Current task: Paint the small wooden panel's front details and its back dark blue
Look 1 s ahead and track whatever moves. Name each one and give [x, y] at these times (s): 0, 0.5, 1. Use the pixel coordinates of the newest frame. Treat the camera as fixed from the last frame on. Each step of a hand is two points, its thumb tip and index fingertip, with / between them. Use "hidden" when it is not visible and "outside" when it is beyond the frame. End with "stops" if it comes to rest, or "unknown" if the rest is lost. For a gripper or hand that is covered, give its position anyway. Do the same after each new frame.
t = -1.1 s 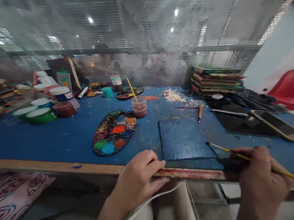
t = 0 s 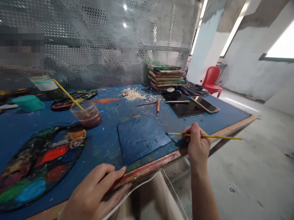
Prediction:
left hand: [125, 186]/[125, 170] [125, 186]/[126, 177] [126, 186]/[127, 175]
right hand: [194, 122]/[184, 136] [193, 127]/[186, 136] [190, 127]/[182, 137]

